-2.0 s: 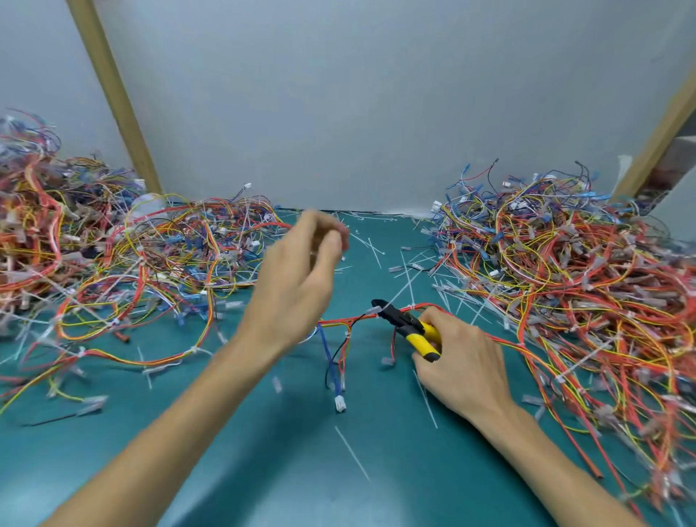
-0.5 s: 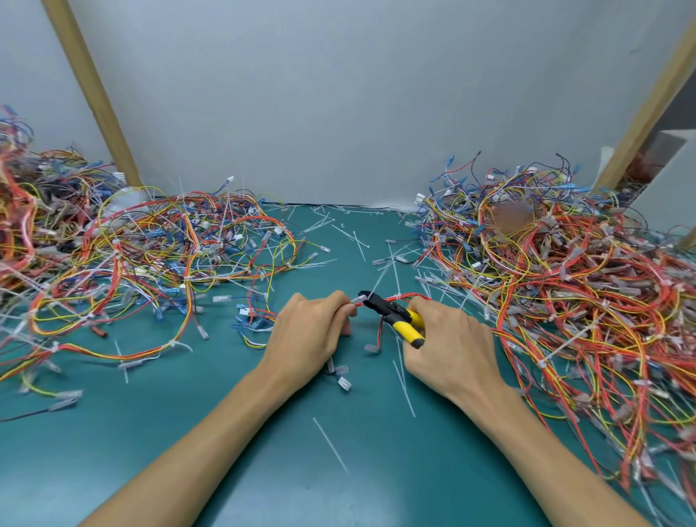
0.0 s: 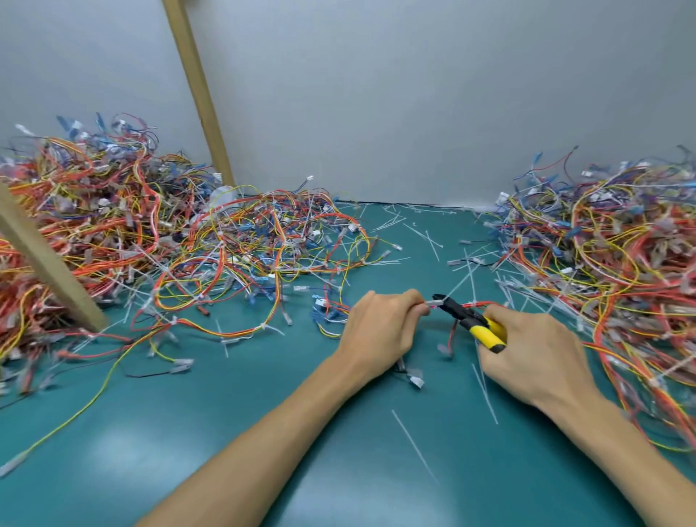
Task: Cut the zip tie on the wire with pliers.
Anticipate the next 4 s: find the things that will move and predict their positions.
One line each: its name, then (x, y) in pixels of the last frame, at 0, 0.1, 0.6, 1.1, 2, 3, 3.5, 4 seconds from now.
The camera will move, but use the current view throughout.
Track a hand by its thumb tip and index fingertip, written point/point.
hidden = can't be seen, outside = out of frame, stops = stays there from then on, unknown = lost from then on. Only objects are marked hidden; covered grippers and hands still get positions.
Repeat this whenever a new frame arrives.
yellow and black pliers: (472, 322) (474, 321) (476, 324) (481, 325) (484, 325) (480, 322) (483, 320) (487, 317)
left hand: (425, 301)/(422, 307) (427, 302)/(423, 308) (429, 304)/(421, 313) (428, 300)/(424, 318) (432, 303)/(424, 317) (433, 308)/(434, 309) stops
right hand: (485, 345)/(494, 339) (486, 343)/(497, 338) (482, 339)/(485, 320) (494, 344)/(513, 347) (496, 344)/(508, 343) (497, 346)/(495, 307) (481, 332)/(501, 321) (499, 330)/(507, 318)

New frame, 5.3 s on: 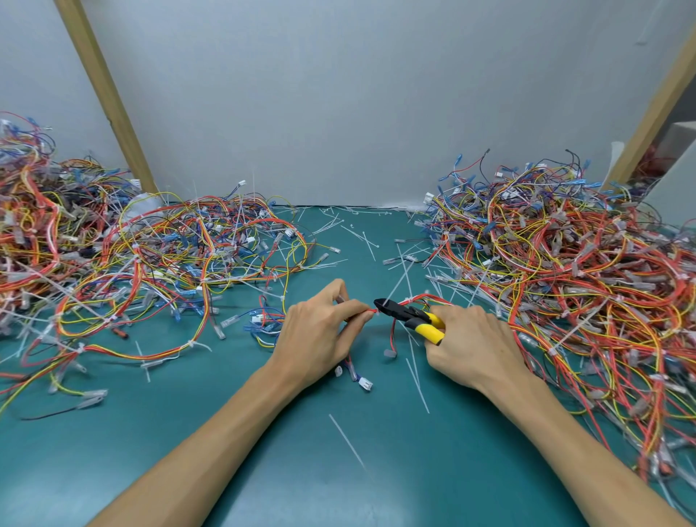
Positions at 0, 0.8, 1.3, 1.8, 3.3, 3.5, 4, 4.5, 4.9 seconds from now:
yellow and black pliers: (415, 319) (423, 310) (468, 288) (474, 288) (458, 293) (451, 292) (466, 287) (465, 286) (430, 304)
multicolored wire harness with zip ties: (372, 312) (372, 307) (376, 301) (378, 301) (382, 310) (382, 318) (357, 291) (327, 273) (368, 297)
left hand: (369, 313)/(368, 315) (367, 308)/(365, 312) (355, 307)/(364, 297) (353, 306)/(370, 298) (375, 289)/(366, 315) (379, 307)/(389, 337) (359, 273)/(373, 272) (316, 240)/(324, 237) (367, 300)/(379, 307)
right hand: (425, 331)/(441, 333) (430, 330)/(441, 335) (432, 298)/(458, 312) (438, 292)/(459, 312) (444, 284)/(407, 303) (434, 284)/(408, 307) (446, 290)/(423, 297) (440, 296)/(428, 291) (430, 331)/(442, 297)

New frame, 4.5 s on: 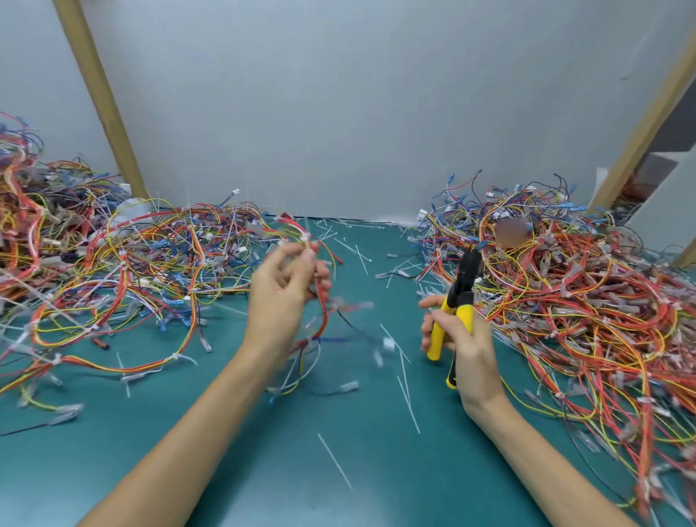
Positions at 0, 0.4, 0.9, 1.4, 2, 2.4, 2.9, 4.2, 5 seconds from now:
yellow and black pliers: (459, 305) (423, 322) (407, 323) (412, 322) (408, 323) stops
multicolored wire harness with zip ties: (321, 288) (361, 313) (366, 318) stops
left hand: (311, 254)/(319, 251) (361, 316)/(372, 323) (368, 322)/(378, 331) (369, 321)/(381, 328) (371, 324)/(377, 334) (370, 324)/(377, 333) (369, 326)/(377, 335) (371, 324)/(380, 333) (374, 325)/(374, 335)
right hand: (434, 314)/(421, 309) (423, 349)/(434, 315) (409, 349)/(417, 316) (416, 342)/(421, 324) (407, 346)/(418, 316) (409, 345)/(418, 325) (405, 349)/(416, 330) (407, 349)/(422, 333) (407, 350)/(416, 326)

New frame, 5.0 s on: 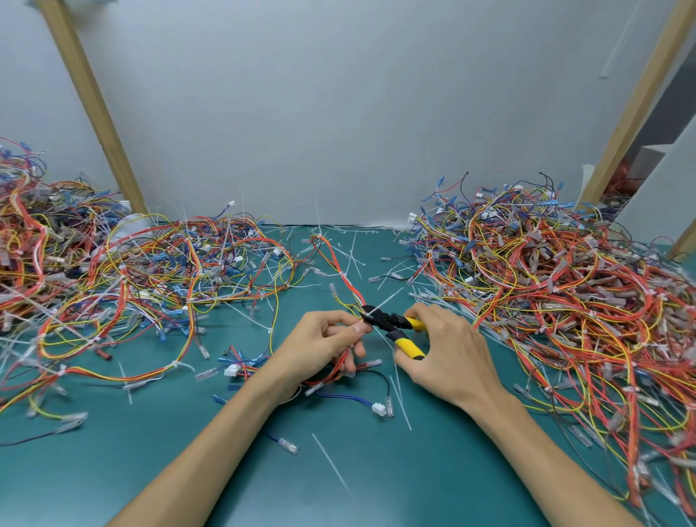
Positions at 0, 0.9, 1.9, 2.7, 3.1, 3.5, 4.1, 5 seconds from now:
yellow and black pliers: (399, 328) (402, 327) (406, 320) (398, 325) (401, 322) (401, 325) (408, 329) (425, 356)
multicolored wire harness with zip ties: (361, 322) (360, 320) (360, 307) (356, 311) (355, 310) (355, 312) (359, 313) (363, 319)
left hand: (364, 326)/(366, 336) (363, 326)/(364, 335) (357, 315)/(360, 301) (351, 310)/(352, 323) (350, 308)/(350, 323) (351, 309)/(352, 322) (355, 313)/(357, 324) (363, 317)/(367, 328)
right hand: (398, 350)/(406, 326) (402, 349)/(414, 332) (389, 330)/(396, 309) (390, 341)/(406, 325) (394, 336)/(410, 317) (392, 337)/(409, 330) (394, 331)/(420, 361) (409, 327)/(406, 391)

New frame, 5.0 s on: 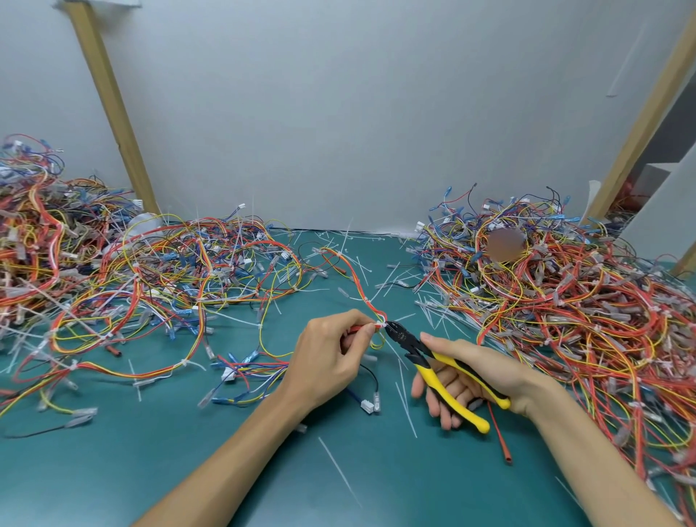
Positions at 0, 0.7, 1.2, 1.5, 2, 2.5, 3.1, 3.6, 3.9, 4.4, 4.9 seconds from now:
yellow and black pliers: (433, 364) (435, 360) (429, 328) (421, 331) (418, 333) (414, 336) stops
left hand: (372, 323)/(375, 334) (369, 319)/(380, 329) (362, 314)/(371, 325) (362, 316)/(371, 328) (359, 316)/(366, 325) (360, 321)/(369, 326) (359, 322)/(365, 330) (360, 323)/(367, 332) (360, 323)/(367, 332) (360, 327)/(365, 337) (358, 328)/(361, 338)
right hand: (417, 335)/(412, 398) (424, 331)/(413, 393) (412, 336)/(433, 339) (410, 343)/(422, 322) (405, 344)/(421, 329) (402, 350)/(418, 333) (399, 355)/(411, 321) (398, 354)/(409, 326) (398, 352)/(408, 326) (401, 356)/(408, 324) (408, 355)/(411, 328)

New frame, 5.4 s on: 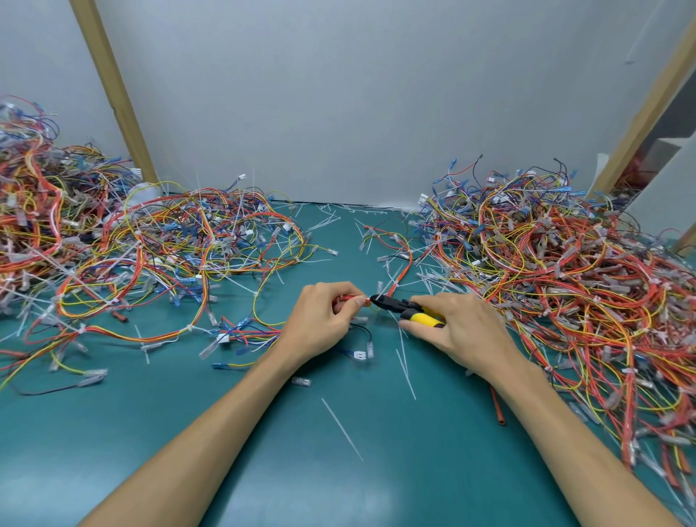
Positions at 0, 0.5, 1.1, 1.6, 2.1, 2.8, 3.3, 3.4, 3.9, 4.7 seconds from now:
yellow and black pliers: (411, 312) (410, 309) (411, 310) (417, 313) (411, 308) (411, 309) (409, 311) (409, 310) (414, 302) (439, 288)
left hand: (361, 295)/(366, 305) (361, 292)/(367, 302) (363, 293)/(371, 304) (373, 297)/(372, 304) (371, 294)/(368, 305) (370, 294)/(368, 306) (367, 295)/(365, 306) (368, 295)/(366, 306) (369, 293)/(366, 302) (383, 283)/(373, 302)
right hand: (398, 320)/(407, 312) (402, 309)/(440, 335) (400, 307)/(442, 334) (406, 304)/(430, 340) (400, 308)/(430, 326) (399, 314)/(428, 327) (397, 314)/(427, 329) (396, 314)/(428, 329) (403, 304)/(429, 321) (428, 286)/(449, 311)

